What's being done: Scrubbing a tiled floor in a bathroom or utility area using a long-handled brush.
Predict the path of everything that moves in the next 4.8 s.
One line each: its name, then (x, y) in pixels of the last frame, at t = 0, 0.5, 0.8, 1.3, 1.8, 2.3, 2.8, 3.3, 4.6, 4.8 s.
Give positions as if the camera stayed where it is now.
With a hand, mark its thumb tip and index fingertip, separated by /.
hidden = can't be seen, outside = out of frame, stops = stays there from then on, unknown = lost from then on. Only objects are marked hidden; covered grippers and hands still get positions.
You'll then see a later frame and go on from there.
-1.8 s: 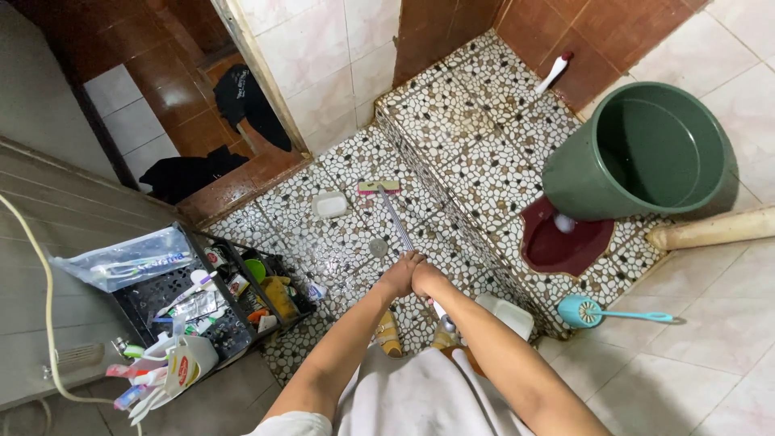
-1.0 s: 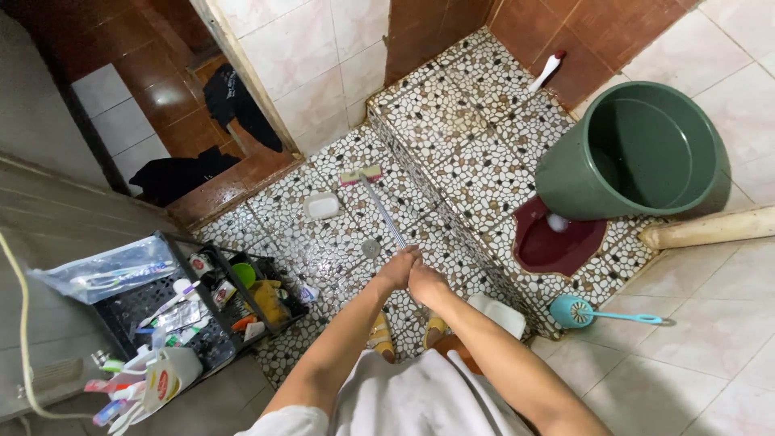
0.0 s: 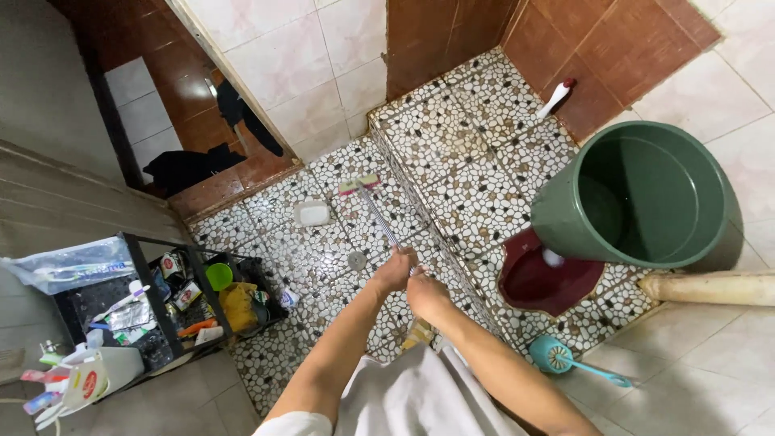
long-handled scrub brush with pink and green head: (379, 218) (385, 211) (391, 219) (374, 226) (355, 238) (351, 250) (361, 262) (370, 263) (376, 290) (368, 282)
left hand: (419, 274)/(416, 271) (415, 269)/(416, 264) (423, 269)/(429, 264) (407, 274)/(415, 270) (385, 292)/(396, 283) (374, 308)/(385, 301) (375, 324)/(387, 320) (380, 319)/(395, 317) (387, 350)/(400, 346) (376, 353)/(389, 346)
right hand: (419, 304)/(422, 278) (425, 302)/(425, 271) (433, 303)/(436, 275) (418, 311)/(418, 285) (390, 324)/(393, 310) (374, 345)/(378, 333) (372, 363)/(376, 351) (389, 349)/(392, 349) (392, 378)/(395, 380) (376, 382)/(383, 380)

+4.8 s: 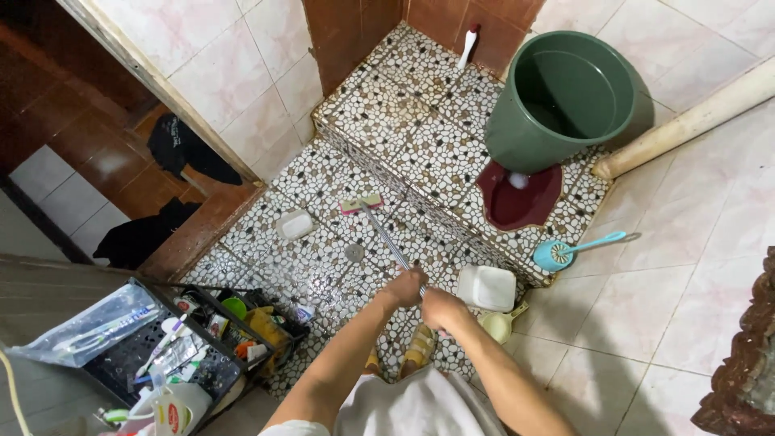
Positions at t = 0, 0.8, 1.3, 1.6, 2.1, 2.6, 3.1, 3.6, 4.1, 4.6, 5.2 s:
long-handled scrub brush with pink and green head: (386, 239) (405, 260) (391, 256) (379, 240) (347, 220) (319, 223) (316, 223) (321, 224) (345, 223) (367, 227) (349, 228)
left hand: (418, 298)/(426, 288) (435, 313)/(444, 308) (422, 311)/(431, 306) (404, 300)/(409, 292) (381, 278)/(387, 268) (362, 273)/(365, 266) (355, 272)/(361, 260) (370, 266)/(374, 267) (393, 266)/(393, 267) (406, 271)/(407, 274) (388, 274)/(397, 263)
right hand: (431, 317)/(436, 315) (442, 329)/(447, 342) (422, 327)/(431, 338) (402, 316)/(410, 327) (378, 298)/(385, 299) (360, 296)/(368, 293) (357, 290)/(364, 288) (375, 286)/(374, 285) (396, 286)/(395, 285) (416, 289)/(417, 287) (397, 285)/(396, 286)

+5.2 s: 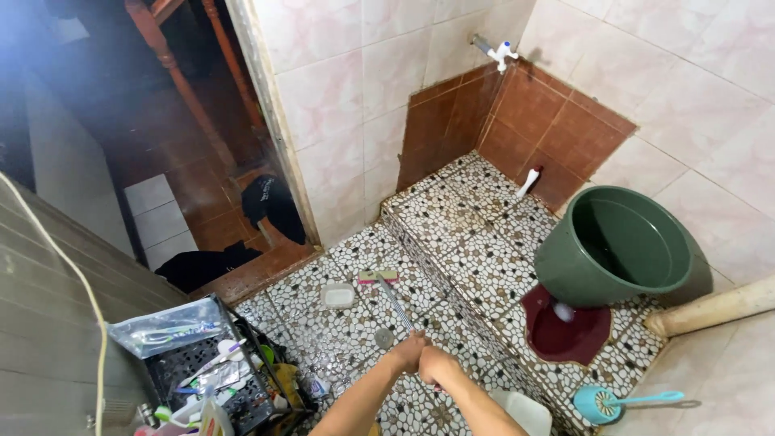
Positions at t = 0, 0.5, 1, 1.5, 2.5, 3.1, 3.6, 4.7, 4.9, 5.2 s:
long-handled scrub brush with pink and green head: (398, 308) (375, 300) (361, 299) (360, 289) (370, 269) (379, 263) (384, 264) (373, 262) (368, 270) (366, 268)
left hand: (423, 364)/(433, 356) (399, 361)/(413, 345) (390, 350)/(400, 337) (392, 338)/(395, 335) (406, 304)/(407, 302) (415, 300)/(415, 302) (419, 301)/(420, 303) (396, 314)/(402, 310) (392, 324)/(388, 326) (388, 325)/(395, 320)
right hand: (433, 376)/(431, 378) (406, 367)/(405, 367) (396, 362)/(398, 360) (398, 347)/(396, 338) (422, 315)/(414, 302) (430, 305)/(429, 298) (434, 309)/(435, 303) (400, 322)/(399, 326) (396, 331)/(396, 333) (395, 327)/(390, 333)

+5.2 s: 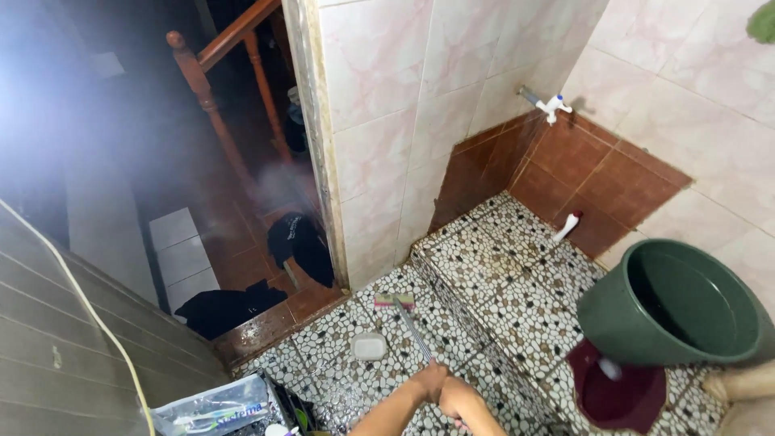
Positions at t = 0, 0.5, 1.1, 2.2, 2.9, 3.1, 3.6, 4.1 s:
long-handled scrub brush with pink and green head: (414, 332) (414, 339) (421, 337) (451, 358) (485, 394) (482, 378) (476, 372) (482, 382)
left hand: (440, 399)/(447, 392) (446, 407)/(437, 409) (442, 415)/(448, 409) (464, 434)/(468, 435) outside outside outside outside
right hand: (452, 405)/(447, 412) (447, 423)/(447, 430) (445, 435)/(444, 429) outside outside outside outside outside

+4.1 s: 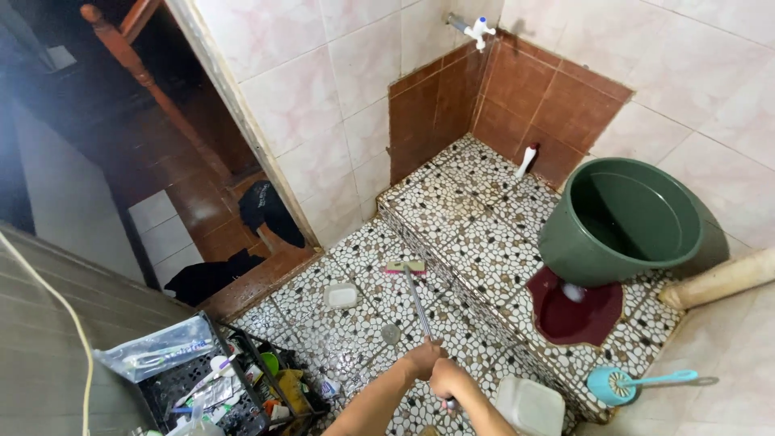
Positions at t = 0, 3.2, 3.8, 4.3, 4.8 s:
long-handled scrub brush with pink and green head: (419, 306) (356, 314) (360, 320) (375, 322) (368, 315)
left hand: (441, 372)/(443, 371) (386, 377)/(384, 378) (384, 383)/(386, 382) (394, 391)/(391, 387) (389, 392)/(401, 383)

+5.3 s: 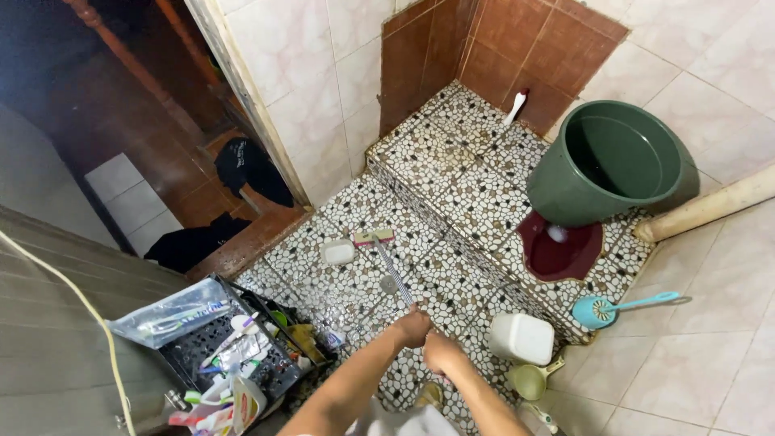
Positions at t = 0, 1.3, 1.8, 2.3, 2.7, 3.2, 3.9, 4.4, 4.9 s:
long-handled scrub brush with pink and green head: (395, 276) (430, 303) (434, 299) (438, 296) (438, 283) (441, 288) (426, 301) (402, 293) (377, 275)
left hand: (423, 337)/(426, 338) (459, 365)/(470, 363) (465, 366)/(472, 366) (462, 366)/(471, 365) (449, 348)/(449, 349) (468, 362)/(464, 364) (450, 363)/(460, 362) (432, 349)/(437, 345) (408, 338)/(416, 333)
right hand: (435, 360)/(434, 356) (476, 386)/(477, 384) (464, 387)/(463, 389) (466, 384)/(467, 379) (453, 379)/(462, 348) (465, 384)/(467, 366) (457, 387)/(457, 387) (437, 373)/(435, 370) (416, 358)/(413, 349)

